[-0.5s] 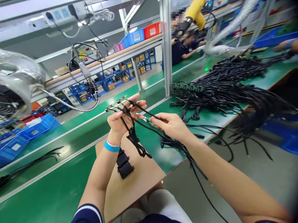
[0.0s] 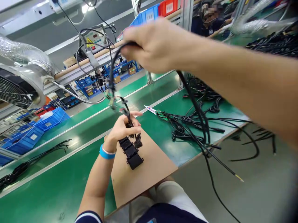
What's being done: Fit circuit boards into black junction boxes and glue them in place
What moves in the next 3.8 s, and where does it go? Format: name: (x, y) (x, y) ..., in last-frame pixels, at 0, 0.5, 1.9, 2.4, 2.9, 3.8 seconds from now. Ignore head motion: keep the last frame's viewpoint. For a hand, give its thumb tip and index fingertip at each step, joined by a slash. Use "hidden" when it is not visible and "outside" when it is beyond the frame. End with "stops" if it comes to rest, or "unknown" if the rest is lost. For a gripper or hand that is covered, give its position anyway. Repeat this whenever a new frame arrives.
round green circuit board with black cables: (111, 96) (118, 117) (121, 131) stops
round green circuit board with black cables: (113, 104) (119, 122) (123, 136) stops
left hand: (141, 129)/(140, 116) (103, 147)/(100, 143) (193, 88)/(195, 76) outside (112, 11)/outside (158, 83)/(150, 65)
right hand: (123, 53)/(130, 58) (147, 84)/(152, 86) (193, 86)/(197, 76) (196, 11)/outside (211, 121)/(232, 121) (157, 98)/(170, 100)

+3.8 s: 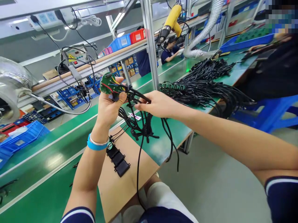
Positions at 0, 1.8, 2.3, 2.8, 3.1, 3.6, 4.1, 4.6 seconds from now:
round green circuit board with black cables: hidden (117, 106) (121, 159) (128, 166) (123, 160) (117, 153) stops
round green circuit board with black cables: hidden (114, 119) (121, 170) (126, 176) (126, 176) (126, 176) (126, 176) (123, 167)
round green circuit board with black cables: (110, 84) (113, 133) (121, 185) (128, 191) stops
left hand: (129, 97)/(123, 83) (103, 153)/(100, 153) (95, 194)/(90, 196) (105, 176)/(103, 183) (101, 177)/(99, 186) (97, 169)/(98, 174) (118, 176)/(117, 175) (118, 172)/(118, 173)
right hand: (134, 108)/(144, 109) (129, 77)/(133, 76) (153, 121)/(152, 120) (128, 166)/(129, 162) (122, 159)/(125, 159) (120, 150)/(124, 148) (122, 163)/(126, 161) (122, 166)/(124, 162)

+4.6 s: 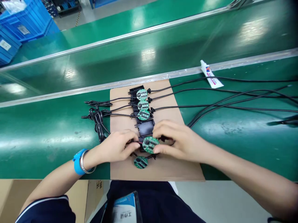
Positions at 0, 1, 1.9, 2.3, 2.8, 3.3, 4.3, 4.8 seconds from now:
round green circuit board with black cables: (142, 95) (142, 95) (142, 95) (139, 97) (140, 99) (136, 87) (135, 92) (137, 89)
round green circuit board with black cables: (150, 145) (147, 132) stops
round green circuit board with black cables: (141, 162) (152, 150) stops
left hand: (139, 145)/(137, 143) (136, 149)/(133, 145) (130, 109)/(131, 107) (135, 109)/(136, 108) (135, 111)/(136, 111) (131, 98)/(128, 93) (119, 95)/(122, 95) (123, 95)/(124, 95)
right hand: (153, 147)/(155, 140) (178, 140)/(180, 144) (155, 103)/(155, 103) (144, 105)/(149, 102) (141, 101)/(142, 101) (139, 86)/(136, 91) (148, 90)/(148, 93) (149, 88)/(147, 90)

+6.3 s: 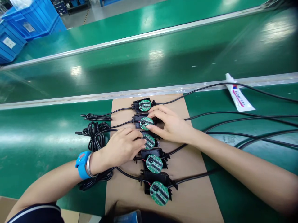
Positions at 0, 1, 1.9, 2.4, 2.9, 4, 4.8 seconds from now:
white glue tube: (239, 95) (239, 95) (237, 90) (223, 157) (157, 159) (120, 85) (118, 89)
left hand: (143, 143)/(143, 141) (132, 139)/(133, 139) (131, 147)/(134, 146) (188, 162)/(181, 150) (159, 153)/(152, 146) (141, 130)/(146, 118) (142, 130)/(146, 118)
right hand: (149, 125)/(149, 120) (165, 137)/(163, 136) (233, 98)/(233, 97) (203, 153)/(199, 139) (154, 151)/(156, 155) (126, 67)/(135, 82) (126, 75)/(136, 88)

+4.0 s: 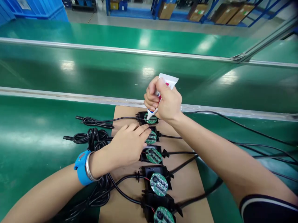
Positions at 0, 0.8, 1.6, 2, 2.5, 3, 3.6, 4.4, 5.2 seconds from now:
white glue tube: (162, 93) (162, 95) (168, 91) (163, 91) (171, 118) (164, 121) (170, 118) (191, 131) (187, 150)
left hand: (147, 143)/(152, 130) (148, 143)/(151, 131) (148, 143)/(151, 131) (147, 142)/(151, 131) (137, 164)/(148, 152) (136, 163)/(147, 152) (135, 162)/(147, 152) (140, 188)/(157, 177) (139, 187)/(155, 177)
right hand: (160, 75)/(154, 92) (157, 83)/(156, 99) (164, 79)/(161, 96) (157, 80)/(156, 95) (171, 106)/(169, 121) (159, 111)/(160, 124) (162, 107)/(165, 121) (188, 119)/(184, 136) (186, 140)/(181, 156)

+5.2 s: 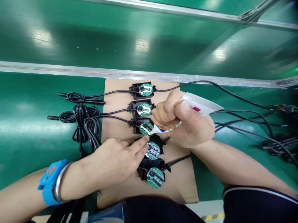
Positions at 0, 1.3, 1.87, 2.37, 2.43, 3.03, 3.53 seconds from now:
white glue tube: (186, 113) (196, 161) (213, 169) (210, 157) (207, 156) (232, 167) (260, 180)
right hand: (187, 100)/(177, 121) (188, 154)/(181, 164) (209, 164)/(198, 172) (204, 150)/(192, 160) (202, 147)/(190, 158) unknown

